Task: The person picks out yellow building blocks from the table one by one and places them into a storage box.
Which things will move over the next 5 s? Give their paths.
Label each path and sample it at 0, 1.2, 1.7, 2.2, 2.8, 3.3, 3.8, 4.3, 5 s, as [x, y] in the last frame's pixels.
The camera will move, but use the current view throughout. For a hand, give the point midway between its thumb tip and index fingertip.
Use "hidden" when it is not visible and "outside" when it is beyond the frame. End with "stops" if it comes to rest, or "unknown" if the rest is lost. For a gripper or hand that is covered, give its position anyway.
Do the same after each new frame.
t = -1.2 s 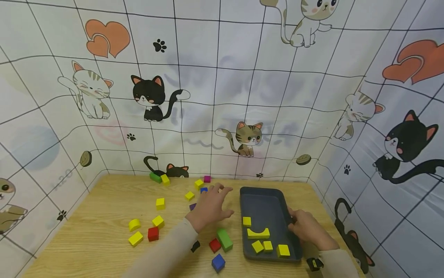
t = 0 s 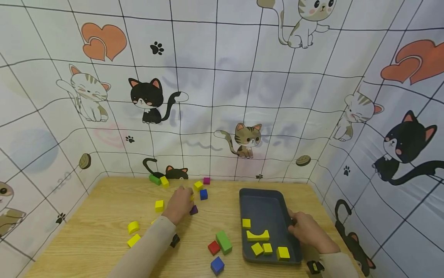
yellow cube block: [192, 198] [193, 197] [200, 197] [209, 195] [230, 198] [243, 203] [247, 207] [249, 210] [248, 211]
left hand: [195, 199] [196, 199] [203, 197] [212, 197] [235, 200] [247, 206] [251, 208] [253, 210] [253, 212]

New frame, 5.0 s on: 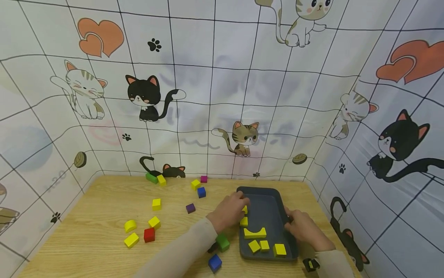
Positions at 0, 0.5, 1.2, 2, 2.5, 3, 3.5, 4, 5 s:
yellow rectangular block: [162, 179] [162, 179] [162, 179] [162, 179] [161, 180] [168, 187] [175, 194] [178, 195] [204, 196]
left hand: [250, 210] [239, 201] [198, 188] [175, 186] [174, 188] [173, 192] [177, 194] [180, 195] [208, 197]

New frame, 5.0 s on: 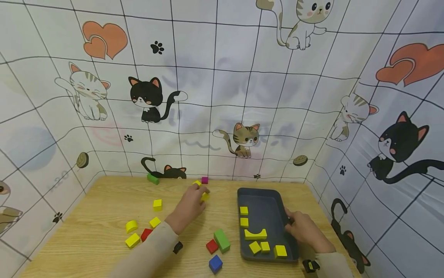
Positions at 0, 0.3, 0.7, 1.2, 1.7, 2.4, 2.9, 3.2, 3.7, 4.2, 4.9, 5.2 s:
yellow rectangular block: [205, 197] [219, 200] [239, 205] [255, 216] [258, 221] [257, 219] stops
yellow cube block: [197, 183] [197, 183] [197, 183] [197, 183] [197, 183] [197, 183] [197, 183] [197, 183] [198, 184] [199, 185] [197, 189] [195, 193]
left hand: [208, 198] [223, 202] [243, 207] [258, 216] [261, 220] [259, 218] [239, 202] [225, 197] [208, 191] [201, 188] [201, 192] [198, 193]

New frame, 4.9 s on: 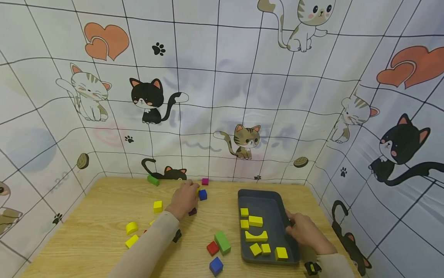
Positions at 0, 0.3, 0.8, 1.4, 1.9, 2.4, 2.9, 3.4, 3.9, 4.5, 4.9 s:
yellow cube block: [198, 191] [195, 194] [195, 195] [195, 196] [194, 196] [196, 194] [206, 193] [223, 193] [238, 198] [246, 197] [246, 201]
left hand: [201, 193] [198, 194] [197, 196] [197, 196] [197, 196] [199, 195] [210, 194] [226, 194] [241, 198] [249, 198] [251, 199]

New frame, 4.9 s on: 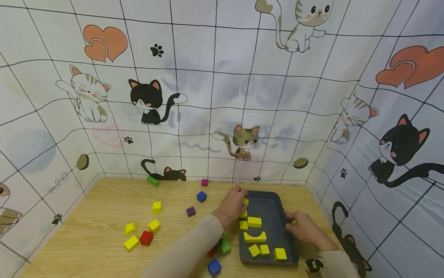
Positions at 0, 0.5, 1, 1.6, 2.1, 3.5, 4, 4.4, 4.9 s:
yellow cube block: [157, 207] [157, 207] [157, 207] hidden hidden [160, 203] [168, 200] [178, 199] [194, 196]
left hand: [250, 201] [242, 199] [219, 196] [183, 194] [169, 201] [167, 203] [174, 200] [184, 200] [199, 198]

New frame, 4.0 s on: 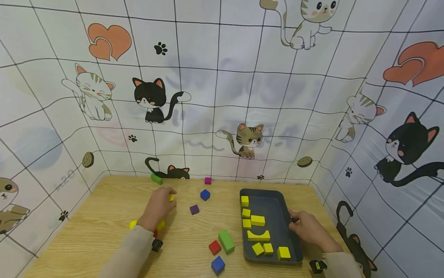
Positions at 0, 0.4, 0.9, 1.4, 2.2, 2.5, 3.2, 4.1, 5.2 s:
yellow cube block: [171, 198] [182, 197] [198, 195] [219, 193] [253, 203] [259, 205] [257, 209] stops
left hand: [177, 198] [188, 198] [203, 196] [225, 195] [259, 205] [264, 206] [261, 205] [202, 207] [169, 225]

